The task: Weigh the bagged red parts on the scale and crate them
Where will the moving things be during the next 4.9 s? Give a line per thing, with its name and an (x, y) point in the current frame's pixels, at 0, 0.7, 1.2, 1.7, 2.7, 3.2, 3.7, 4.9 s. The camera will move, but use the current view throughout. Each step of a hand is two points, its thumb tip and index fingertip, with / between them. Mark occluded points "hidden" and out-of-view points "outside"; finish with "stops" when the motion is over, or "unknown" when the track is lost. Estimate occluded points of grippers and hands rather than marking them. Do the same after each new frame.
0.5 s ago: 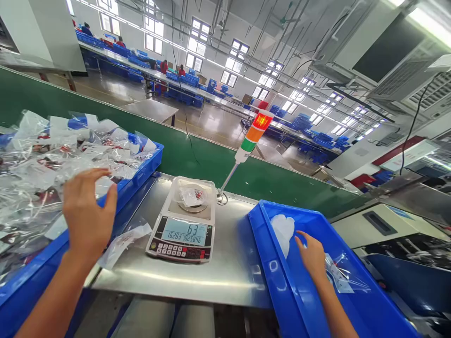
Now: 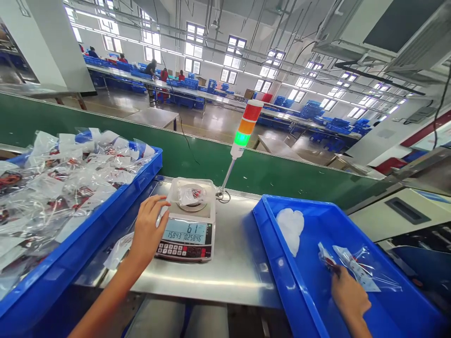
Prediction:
clear bag of red parts: (192, 196) (190, 184) hidden hidden hidden hidden hidden hidden
clear bag of red parts: (328, 260) (258, 205) (192, 194) (192, 194) (192, 194) (192, 194) hidden hidden
clear bag of red parts: (362, 269) (362, 269) (362, 269) (362, 269) (341, 258) (346, 264) (250, 191) (186, 195)
clear bag of red parts: (118, 252) (118, 252) (118, 252) (118, 252) (118, 252) (118, 252) (118, 252) (117, 230)
left hand: (166, 209)/(170, 207) (179, 181)/(181, 182) unknown
right hand: (337, 270)/(334, 267) (272, 210)/(268, 209) (223, 198)/(218, 193) (342, 262)/(349, 261) (347, 265)/(349, 262) (339, 269)/(342, 269) (256, 204)/(255, 195) (224, 248)/(221, 247)

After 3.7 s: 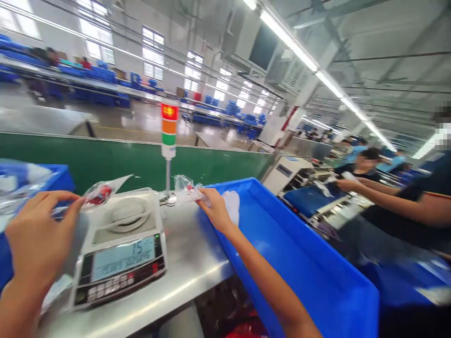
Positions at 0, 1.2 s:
clear bag of red parts: (187, 190) (117, 217)
clear bag of red parts: (56, 291) outside
right hand: (197, 199)/(194, 192) (174, 254)/(173, 254)

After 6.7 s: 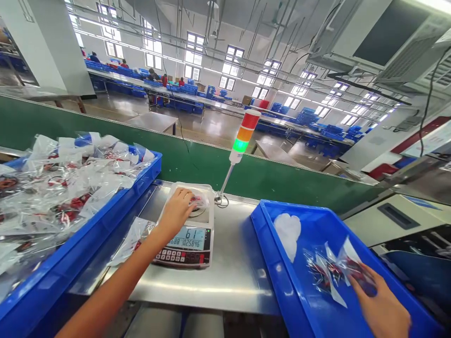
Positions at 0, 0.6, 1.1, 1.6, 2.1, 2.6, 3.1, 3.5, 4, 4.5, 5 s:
clear bag of red parts: (354, 267) (187, 200) (187, 200) (190, 200) (188, 186) hidden hidden hidden hidden hidden hidden
clear bag of red parts: (319, 271) (319, 271) (319, 271) (332, 267) (239, 207) (192, 196) (192, 196) (195, 197) (195, 185) hidden hidden
clear bag of red parts: (335, 268) (335, 268) (335, 268) (335, 268) (335, 268) (335, 268) (334, 272) (353, 282) (289, 231) (192, 198) (193, 199)
right hand: (351, 271)/(355, 262) (207, 196)/(198, 185) (320, 282)/(323, 275) (327, 271)/(341, 273) (245, 219)/(245, 207) (250, 203)/(247, 195) (324, 274)/(327, 270) (347, 281)/(347, 280) (291, 240)/(286, 230) (208, 195)/(201, 191) (233, 237)/(232, 229)

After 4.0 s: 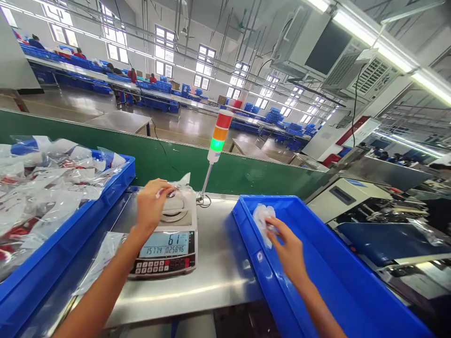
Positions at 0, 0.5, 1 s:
clear bag of red parts: (265, 222) (172, 202) (174, 203)
left hand: (171, 186)/(173, 190) (28, 193)/(33, 180) (117, 250)/(118, 241)
right hand: (267, 229)/(263, 221) (189, 197)/(182, 194) (217, 235)/(216, 227)

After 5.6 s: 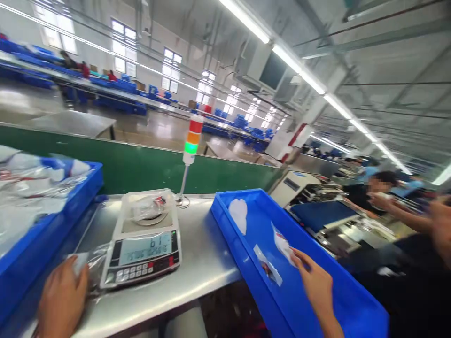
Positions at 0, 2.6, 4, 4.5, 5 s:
clear bag of red parts: (283, 246) (273, 241) (153, 210) (153, 210) (135, 189)
clear bag of red parts: (268, 266) (268, 266) (268, 266) (263, 240) (187, 202)
right hand: (290, 254)/(286, 251) (268, 239)/(275, 237) (245, 215)/(244, 210) (267, 244)/(265, 241) (192, 208)/(188, 199)

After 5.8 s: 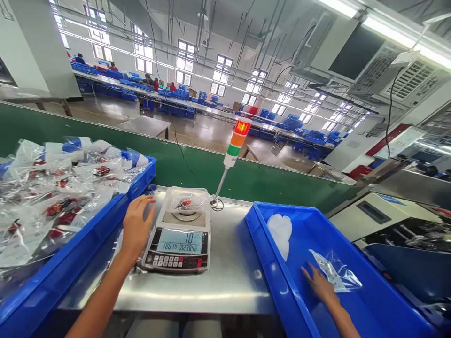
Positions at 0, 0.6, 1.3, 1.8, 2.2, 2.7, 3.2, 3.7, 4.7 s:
clear bag of red parts: (187, 203) (187, 203) (182, 206) (144, 177) hidden hidden hidden hidden hidden
clear bag of red parts: (335, 270) (318, 251) (305, 242) (189, 203) stops
left hand: (153, 205)/(155, 201) (162, 221)/(163, 219) (203, 212)/(207, 207) (128, 155)/(130, 157) (106, 142)/(98, 139) (137, 236)/(140, 232) (142, 220)/(145, 221) (136, 225)/(137, 229) (139, 227)/(136, 214)

